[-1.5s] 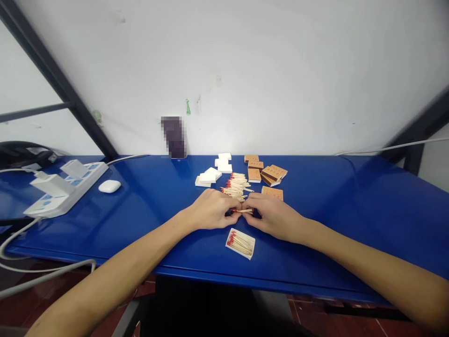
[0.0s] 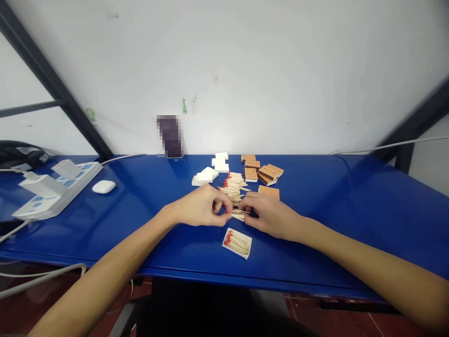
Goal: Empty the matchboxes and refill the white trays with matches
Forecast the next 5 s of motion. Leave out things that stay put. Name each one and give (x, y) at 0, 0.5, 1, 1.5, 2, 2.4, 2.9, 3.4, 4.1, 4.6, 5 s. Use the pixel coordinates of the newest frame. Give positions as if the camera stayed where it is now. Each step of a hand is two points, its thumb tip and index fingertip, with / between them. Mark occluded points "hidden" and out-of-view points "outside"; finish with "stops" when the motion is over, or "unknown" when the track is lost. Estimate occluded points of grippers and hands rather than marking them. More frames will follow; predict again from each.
white tray filled with matches: (237, 242) (239, 244) (237, 234) stops
small bunch of red-tipped matches: (239, 213) (241, 212) (241, 212) (244, 211) (242, 211) (242, 211) (242, 209) (240, 208) (240, 209) (239, 216) (244, 229)
left hand: (228, 219)/(229, 220) (228, 238)/(231, 240) (236, 218)/(227, 218) (241, 242)/(230, 222) (234, 212)/(232, 209) (234, 213)/(230, 215) (232, 213)/(230, 214) stops
right hand: (243, 213)/(244, 216) (243, 212)/(244, 216) (246, 213)/(247, 215) (244, 211)/(245, 215) (244, 212)/(245, 216) (243, 212)/(244, 215) (240, 211)/(239, 215) (240, 209)/(243, 213) (241, 210)/(243, 213) (242, 217)/(248, 221) (245, 231)/(250, 236)

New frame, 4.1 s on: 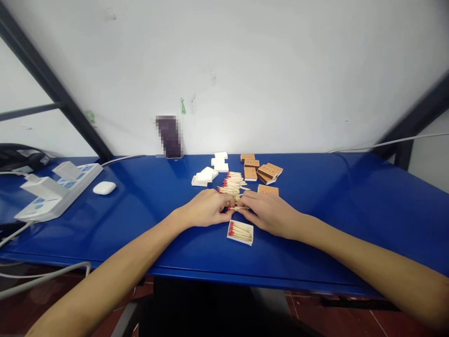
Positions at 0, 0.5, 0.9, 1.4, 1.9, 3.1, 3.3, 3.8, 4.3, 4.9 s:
small bunch of red-tipped matches: (240, 208) (239, 215) (244, 227) (243, 229) hidden hidden hidden hidden hidden hidden
red-tipped match: hidden hidden (239, 211) (237, 206) (238, 206) (239, 207) (242, 220) hidden hidden hidden
left hand: (231, 212)/(229, 213) (231, 212)/(231, 212) (229, 211)/(230, 213) (226, 208)/(228, 208) (227, 207)/(229, 209) (229, 210)/(231, 212) (233, 220)/(233, 222) (233, 228)/(232, 221) (236, 241)/(226, 222) (230, 225)/(225, 222)
right hand: (240, 209)/(243, 213) (242, 216)/(247, 220) (244, 230)/(249, 235) (244, 230)/(249, 235) (249, 232)/(253, 236) (251, 214)/(251, 220) (252, 209)/(250, 215) (252, 227)/(250, 228) (244, 225)/(252, 229) (264, 200)/(264, 190)

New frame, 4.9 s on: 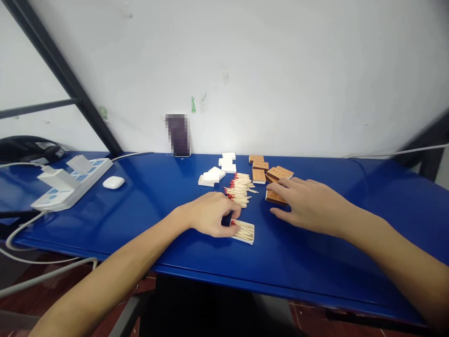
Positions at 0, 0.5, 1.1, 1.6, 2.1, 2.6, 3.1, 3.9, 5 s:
white tray filled with matches: (243, 231) (241, 231) (238, 215) (243, 220) (239, 207) (239, 208) (238, 207) (237, 203) (236, 211)
orange matchbox sleeve: (276, 196) (271, 208) (266, 216) (266, 212) (264, 208) (262, 207) (262, 207) (259, 207) (251, 213)
left hand: (236, 227)/(231, 224) (242, 246)/(239, 224) (239, 224)/(236, 210) (243, 232)/(245, 214) (239, 218)/(238, 202) (240, 218)/(239, 202) (241, 217)/(239, 200) (240, 214)/(240, 196) (248, 234)/(250, 203)
right hand: (272, 204)/(272, 193) (272, 213)/(269, 208) (272, 223)/(264, 217) (272, 217)/(264, 211) (270, 213)/(264, 207) (268, 215)/(259, 206) (266, 215)/(255, 207) (261, 214)/(250, 202) (253, 222)/(249, 212)

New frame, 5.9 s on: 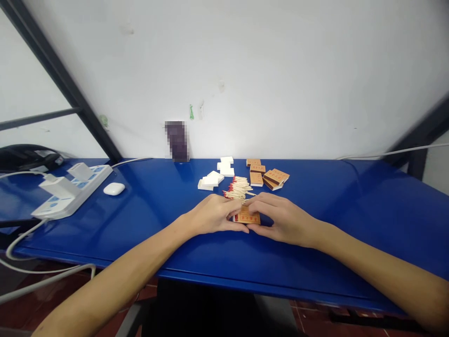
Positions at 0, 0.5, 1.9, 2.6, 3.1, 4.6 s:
orange matchbox sleeve: (248, 216) (248, 217) (244, 210) (245, 211) (243, 207) (188, 207)
left hand: (252, 234)/(231, 219) (252, 239)/(236, 218) (244, 224)/(243, 202) (245, 223)/(236, 209) (245, 220)/(243, 204) (197, 161)/(181, 167)
right hand: (251, 224)/(251, 220) (249, 226)/(248, 220) (249, 217)/(250, 213) (250, 218)/(242, 210) (251, 215)/(242, 213) (269, 182)/(260, 175)

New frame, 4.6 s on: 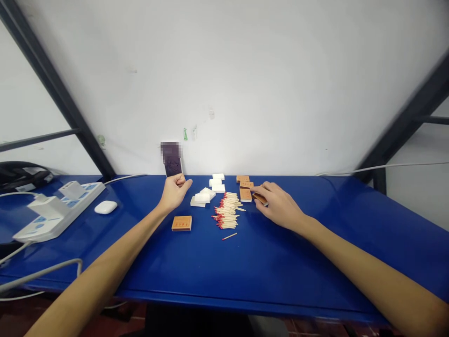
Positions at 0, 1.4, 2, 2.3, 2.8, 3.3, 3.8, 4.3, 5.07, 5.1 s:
empty white tray: (202, 198) (205, 200) (235, 257) stops
left hand: (192, 179)/(176, 185) (207, 206)/(210, 195) (233, 251)/(234, 241) (220, 216)/(208, 226) (219, 216)/(209, 225) (219, 217)/(208, 228) (221, 223)/(219, 225) (217, 228)/(224, 229) stops
right hand: (258, 199)/(250, 191) (235, 236)/(228, 230) (238, 233)/(233, 236) (238, 233)/(236, 238) (236, 231)/(231, 236) stops

